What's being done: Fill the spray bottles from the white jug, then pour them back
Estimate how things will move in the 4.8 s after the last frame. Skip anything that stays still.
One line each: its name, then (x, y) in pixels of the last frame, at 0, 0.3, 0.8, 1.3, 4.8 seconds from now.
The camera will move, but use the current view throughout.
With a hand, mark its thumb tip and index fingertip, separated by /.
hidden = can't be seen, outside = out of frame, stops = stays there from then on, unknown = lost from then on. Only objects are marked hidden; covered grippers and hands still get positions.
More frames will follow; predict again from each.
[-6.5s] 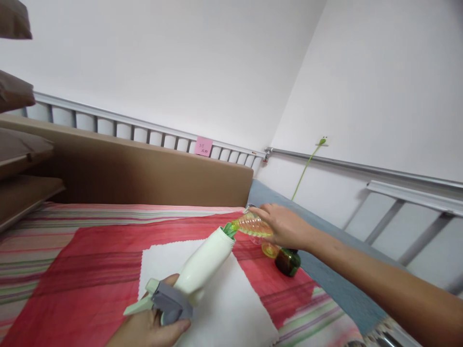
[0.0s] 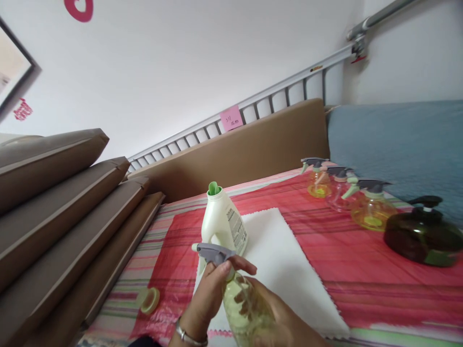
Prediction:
ribbed yellow spray bottle: (246, 310) (250, 308) (251, 303) (253, 304) (174, 226)
grey trigger spray head: (216, 254) (220, 253) (222, 248) (221, 256) (167, 210)
left hand: (230, 262)/(245, 268) (226, 264)/(237, 260) (222, 271)/(229, 257) (235, 280)/(231, 260) unknown
right hand: outside/(236, 282) (260, 343)/(235, 275) (257, 339)/(240, 272) (250, 334)/(238, 270) (285, 261)/(286, 263)

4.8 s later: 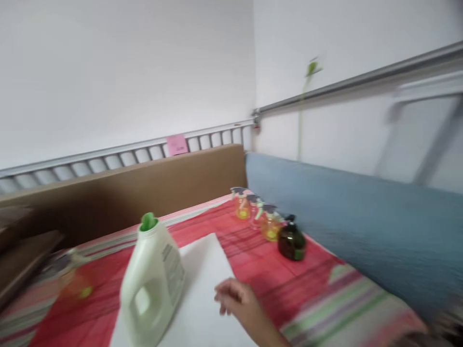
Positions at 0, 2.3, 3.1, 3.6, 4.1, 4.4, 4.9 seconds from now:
dark green bottle: (292, 243) outside outside outside outside outside outside
black pump head with tube: (291, 222) outside outside outside outside outside outside
right hand: (220, 297)/(221, 299) outside outside outside outside outside outside

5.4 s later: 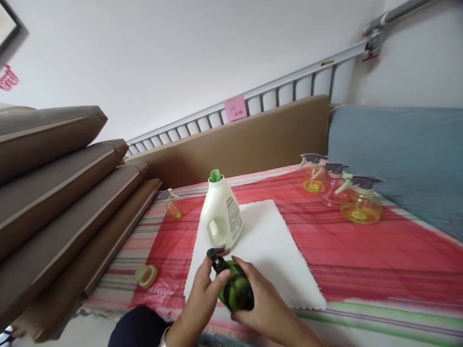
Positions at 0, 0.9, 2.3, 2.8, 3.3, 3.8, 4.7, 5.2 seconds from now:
white detergent jug: (221, 213) (221, 213) (221, 213) (222, 217) (219, 217) (206, 243) (214, 238) (215, 236)
dark green bottle: (236, 287) (235, 287) (240, 280) (244, 274) (250, 267) (299, 262) (278, 202) (275, 199)
black pump head with tube: (216, 258) (186, 251) (173, 230) (201, 229) (202, 225) (188, 245) (201, 229) (202, 228)
left hand: (228, 269)/(226, 252) (198, 251)/(195, 245) (179, 215)/(179, 217) (208, 225)/(204, 218) (209, 222)/(206, 221) (191, 245)/(197, 221) (196, 230)/(209, 212) (195, 230)/(209, 211)
right hand: (242, 312)/(232, 258) (241, 317)/(234, 259) (250, 304)/(240, 254) (253, 298)/(243, 250) (258, 289)/(250, 242) (301, 278)/(301, 231) (293, 219)/(268, 186) (294, 209)/(261, 186)

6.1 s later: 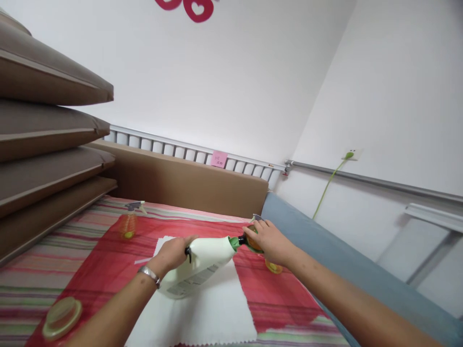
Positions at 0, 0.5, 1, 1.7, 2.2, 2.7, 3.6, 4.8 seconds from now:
white detergent jug: (200, 264) (203, 263) (201, 264) (204, 263) (207, 264) (201, 264) (194, 245) (196, 244)
dark green bottle: (255, 238) (254, 238) (250, 237) (255, 231) (255, 233) (251, 244) (232, 277) (213, 293)
black pump head with tube: (188, 254) (191, 255) (190, 256) (192, 256) (193, 257) (184, 257) (173, 246) (211, 245)
left hand: (180, 253)/(198, 236) (184, 252)/(199, 239) (183, 254)/(200, 240) (186, 253)/(199, 242) (187, 255)/(200, 244) (182, 258)/(196, 244) (183, 245)/(179, 239) (222, 230)/(213, 223)
right hand: (267, 247)/(245, 230) (264, 247)/(244, 232) (256, 249)/(238, 235) (234, 246)/(233, 238) (237, 247)/(231, 242) (262, 252)/(242, 233) (236, 279)/(235, 254) (217, 315)/(215, 270)

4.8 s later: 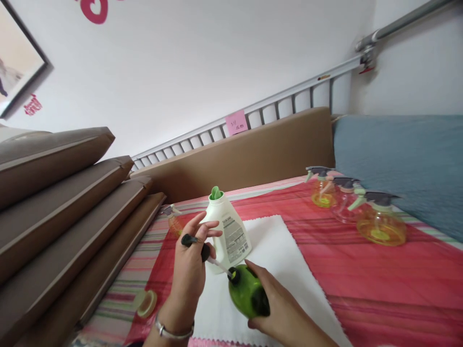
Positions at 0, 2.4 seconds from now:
dark green bottle: (248, 292) (172, 244)
black pump head with tube: (198, 247) (164, 230)
left hand: (208, 225)/(206, 215) (165, 232)/(165, 232)

